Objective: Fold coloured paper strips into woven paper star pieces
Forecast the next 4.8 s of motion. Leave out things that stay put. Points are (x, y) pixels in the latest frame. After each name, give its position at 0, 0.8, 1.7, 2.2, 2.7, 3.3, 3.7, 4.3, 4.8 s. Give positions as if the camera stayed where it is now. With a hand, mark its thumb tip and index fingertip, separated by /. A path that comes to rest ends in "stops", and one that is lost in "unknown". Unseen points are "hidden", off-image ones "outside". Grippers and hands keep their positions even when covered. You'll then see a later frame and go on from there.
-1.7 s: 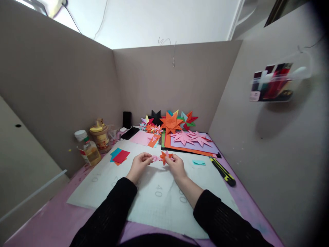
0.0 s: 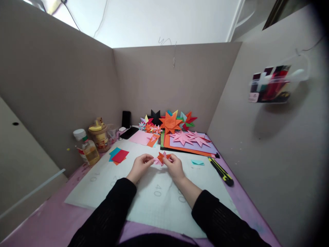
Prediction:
small pink and orange paper star: (160, 159) (160, 159) (158, 161) (155, 166) (161, 159) stops
right hand: (164, 157)/(164, 159) (164, 158)/(164, 159) (162, 161)/(160, 159) (157, 167)/(157, 169) (165, 156)/(165, 160) stops

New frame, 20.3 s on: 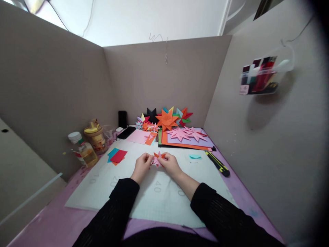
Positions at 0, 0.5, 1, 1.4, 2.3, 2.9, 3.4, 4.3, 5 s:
left hand: (153, 156)/(152, 161) (154, 156)/(152, 156) (155, 157)/(154, 162) (155, 157)/(154, 162) (157, 162)/(155, 166) (157, 161)/(154, 164) (153, 155)/(154, 157) (154, 158)/(152, 155) (157, 160)/(153, 156)
right hand: (159, 158)/(160, 160) (159, 158)/(159, 160) (160, 155)/(160, 160) (158, 157)/(162, 162) (157, 164)/(159, 159) (158, 162)/(160, 156) (161, 157)/(164, 152) (160, 158)/(163, 153) (158, 159)/(161, 154)

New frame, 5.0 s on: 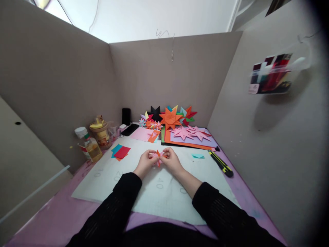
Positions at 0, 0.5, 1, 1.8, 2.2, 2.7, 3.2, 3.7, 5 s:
small pink and orange paper star: (159, 158) (150, 151) (151, 151) (155, 154) (157, 157) (156, 153) (159, 155) (160, 157) (156, 156)
left hand: (160, 157)/(156, 153) (149, 150)/(145, 148) (150, 150)/(146, 148) (155, 156)/(151, 151) (156, 159)/(153, 150) (154, 152)/(148, 148) (158, 155)/(155, 151) (159, 157)/(154, 153) (153, 152)/(155, 149)
right hand: (161, 157)/(164, 152) (162, 159)/(158, 157) (161, 161)/(157, 151) (162, 159)/(158, 149) (158, 166)/(151, 156) (160, 155)/(162, 151) (162, 156)/(164, 150) (160, 157)/(163, 152) (162, 158)/(158, 159)

